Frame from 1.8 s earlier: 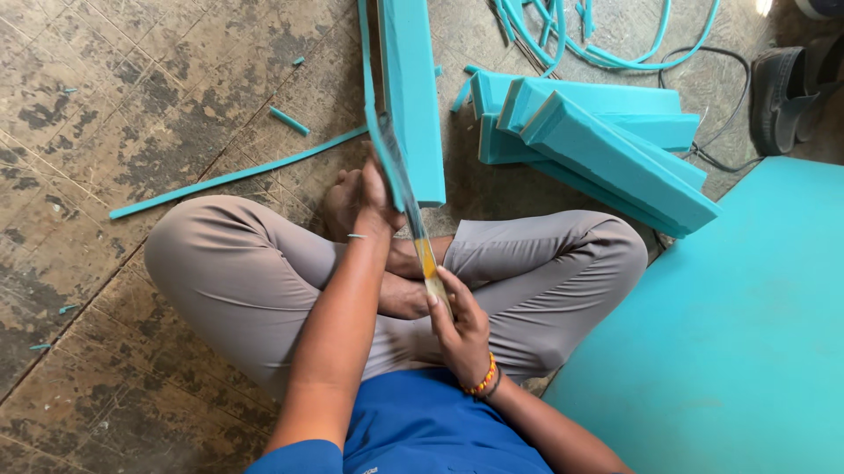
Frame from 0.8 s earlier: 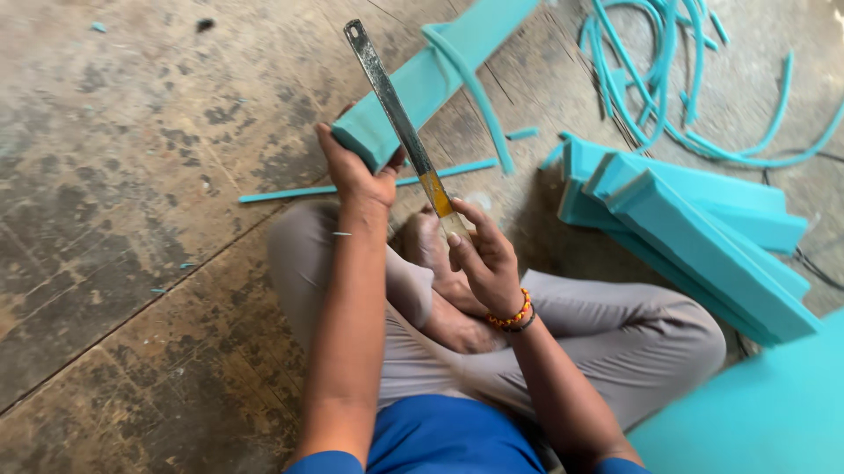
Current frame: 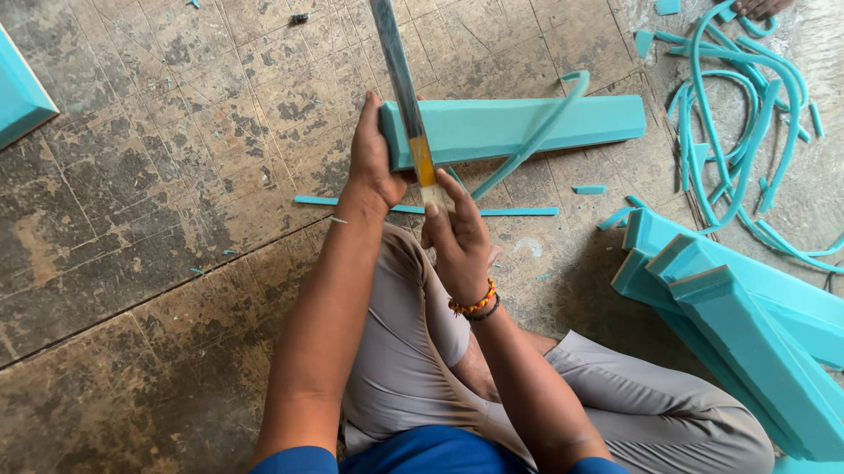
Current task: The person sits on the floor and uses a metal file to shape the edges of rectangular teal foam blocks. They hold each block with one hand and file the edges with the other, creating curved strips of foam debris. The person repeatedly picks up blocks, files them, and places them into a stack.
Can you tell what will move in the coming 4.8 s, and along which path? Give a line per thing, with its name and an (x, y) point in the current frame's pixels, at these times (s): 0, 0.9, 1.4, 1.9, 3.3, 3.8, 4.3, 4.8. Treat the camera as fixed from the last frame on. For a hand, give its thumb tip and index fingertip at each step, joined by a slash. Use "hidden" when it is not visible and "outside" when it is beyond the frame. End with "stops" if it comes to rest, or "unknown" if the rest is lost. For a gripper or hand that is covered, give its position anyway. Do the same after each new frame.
long metal blade with yellow and white handle: (410, 116) (417, 136) (420, 186) (627, 193) (578, 260) (563, 254) (549, 249) (536, 211)
teal foam block: (514, 128) (516, 132) (523, 126) (509, 109) hidden (842, 407) (773, 425) (752, 446)
curved teal foam strip: (534, 142) (562, 152) (559, 147) (555, 141) hidden hidden hidden hidden
left hand: (367, 92)/(420, 99) (366, 93)/(427, 107) (356, 91)/(432, 109) (396, 92)/(393, 88) unknown
right hand: (430, 210)/(439, 173) (439, 249)/(447, 213) (446, 291)/(453, 256) (597, 256)/(615, 232) (543, 319)/(564, 294) (529, 294)/(553, 277) (518, 304)/(533, 294) (519, 260)/(515, 258)

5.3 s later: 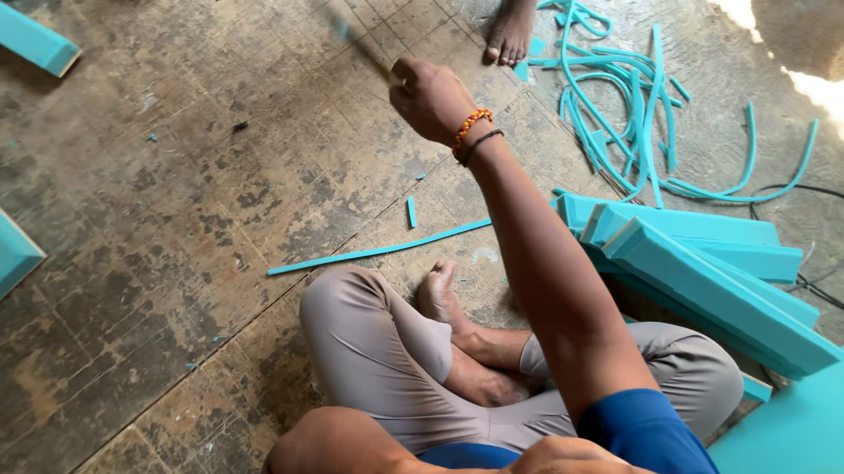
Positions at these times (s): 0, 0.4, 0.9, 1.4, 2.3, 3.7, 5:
long metal blade with yellow and white handle: (367, 53) (467, 161) (463, 165) (460, 169) (401, 227) (501, 197) (719, 158)
long thin teal foam strip: (402, 246) (402, 246) (541, 70) hidden hidden hidden hidden
left hand: (472, 296)/(482, 274) (365, 190)/(385, 172) (394, 144)/(402, 146) (421, 185)/(410, 183) (389, 205)/(381, 214) (386, 161)/(377, 153) (569, 145)/(550, 119)
right hand: (394, 84)/(401, 82) (489, 195)/(487, 180) (582, 180)/(589, 183) (501, 198)/(499, 195) (447, 289)/(444, 271) (503, 252)/(507, 242) (631, 244)/(634, 234)

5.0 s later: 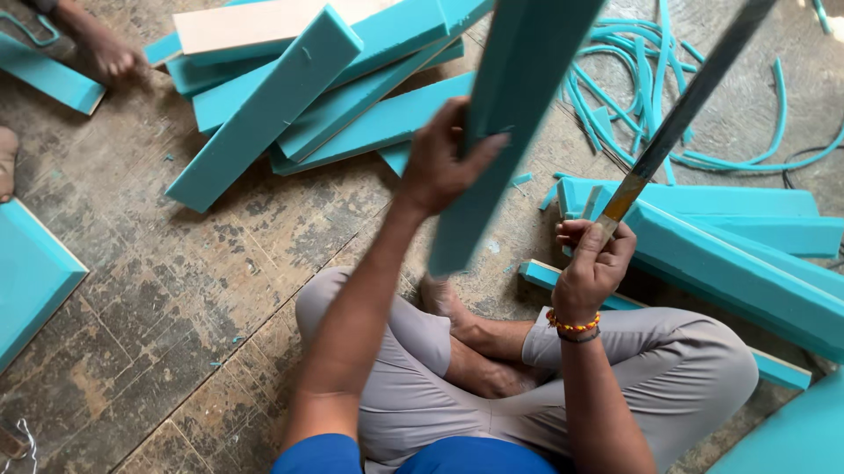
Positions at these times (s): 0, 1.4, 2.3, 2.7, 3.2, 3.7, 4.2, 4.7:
long metal blade with yellow and white handle: (673, 129) (550, 159) (535, 146) (532, 146) (528, 165) (531, 187) (538, 170) (532, 160)
teal foam block: (508, 112) (511, 266) (507, 272) (505, 270) (503, 270) (508, 267) (513, 234) (509, 233)
left hand: (501, 140)/(487, 116) (467, 310)/(513, 332) (463, 319)/(502, 338) (461, 317)/(498, 337) (460, 314)/(499, 332) (466, 311)/(502, 330) (467, 292)/(505, 301) (469, 302)/(499, 312)
right hand: (595, 228)/(600, 217) (537, 199)/(554, 182) (529, 191)/(540, 179) (528, 192)/(539, 178) (525, 207)/(535, 191) (525, 232)/(540, 213) (533, 208)/(548, 194) (525, 211)/(543, 193)

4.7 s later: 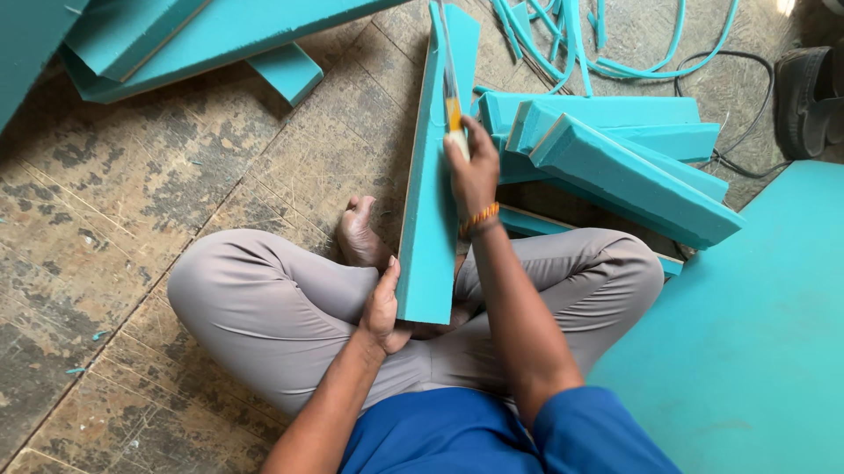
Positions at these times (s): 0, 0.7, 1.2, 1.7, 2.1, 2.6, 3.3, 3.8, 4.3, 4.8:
long metal blade with yellow and white handle: (450, 79) (439, 87) (433, 118) (435, 136) (433, 159) (433, 192) (433, 206) (430, 247) (423, 274) (587, 98)
teal foam block: (433, 174) (428, 173) (425, 149) (429, 130) (436, 125) (438, 128) (438, 147) (430, 153) (431, 154) (412, 175)
curved teal foam strip: hidden hidden (375, 96) (375, 96) (375, 96) (375, 96) (375, 96) (375, 96) (339, 230) (579, 54)
left hand: (395, 258)/(429, 264) (398, 259)/(431, 261) (402, 235)/(436, 231) (402, 215)/(433, 208) (403, 216)/(435, 209) (404, 215)/(437, 210) (405, 214)/(439, 212) (400, 210)/(433, 213) (397, 212)/(424, 218) (343, 245)/(371, 212)
right hand: (446, 143)/(463, 120) (442, 145)/(455, 123) (439, 180)/(453, 153) (437, 198)/(455, 169) (436, 228)/(451, 198) (438, 259)/(452, 229) (436, 273)/(449, 243) (434, 317)/(448, 281) (448, 365)/(457, 327) (580, 160)/(602, 131)

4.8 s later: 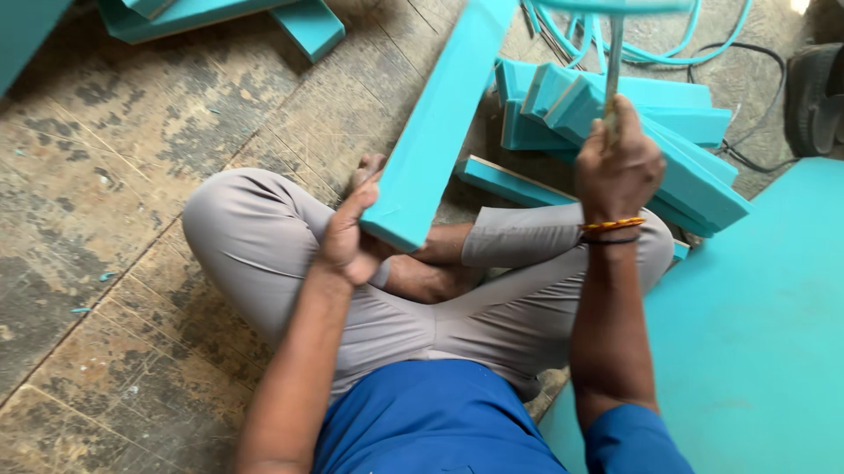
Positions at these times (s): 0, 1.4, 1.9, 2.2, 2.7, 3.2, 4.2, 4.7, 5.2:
long metal blade with yellow and white handle: (615, 59) (248, 67) (264, 113) (298, 175) (459, 16) (525, 24) outside outside outside
teal foam block: (439, 125) (379, 61) (370, 62) (364, 58) (373, 39) outside (437, 16) (445, 23) (416, 36)
curved teal foam strip: (613, 5) (404, 23) (400, 18) (392, 21) (419, 5) (226, 129) (337, 106) (415, 114) outside
left hand: (368, 187)/(394, 163) (197, 91)/(265, 69) (177, 97)/(266, 69) (161, 110)/(258, 66) (349, 109)/(251, 12) outside outside outside outside
right hand: (603, 123)/(626, 93) (329, 188)/(329, 143) (345, 221)/(340, 179) (370, 263)/(365, 224) (469, 131)/(490, 93) (530, 120)/(550, 88) (469, 24)/(453, 16) outside outside

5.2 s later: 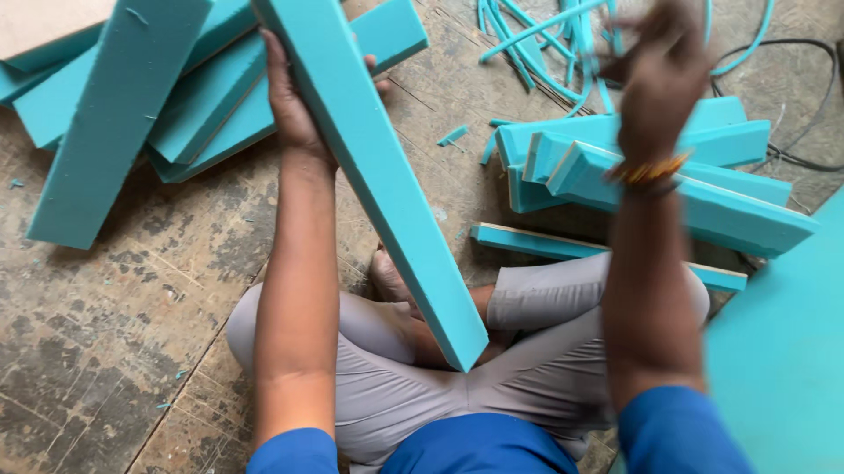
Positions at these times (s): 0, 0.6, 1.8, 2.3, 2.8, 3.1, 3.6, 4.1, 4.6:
long metal blade with yellow and white handle: (492, 75) (521, 120) (477, 105) (467, 83) (464, 96) (458, 80) (459, 91) (461, 114) (461, 139)
teal foam block: (372, 178) (463, 177) (457, 221) (456, 223) (452, 216) stops
curved teal foam strip: (554, 20) (634, 23) hidden hidden hidden hidden hidden hidden hidden
left hand: (258, 39)/(335, 32) (387, 94)/(410, 96) (419, 294)/(457, 292) (425, 303)/(458, 304) (421, 298)/(457, 307) (420, 299)/(454, 306) (421, 297)/(456, 301) stops
right hand: outside (496, 190)/(502, 168) (496, 160)/(506, 136) (481, 130)/(484, 113) (473, 139)/(482, 121) (469, 114)/(477, 98) (469, 131)/(478, 115) (470, 154)/(478, 135) (469, 188)/(480, 164)

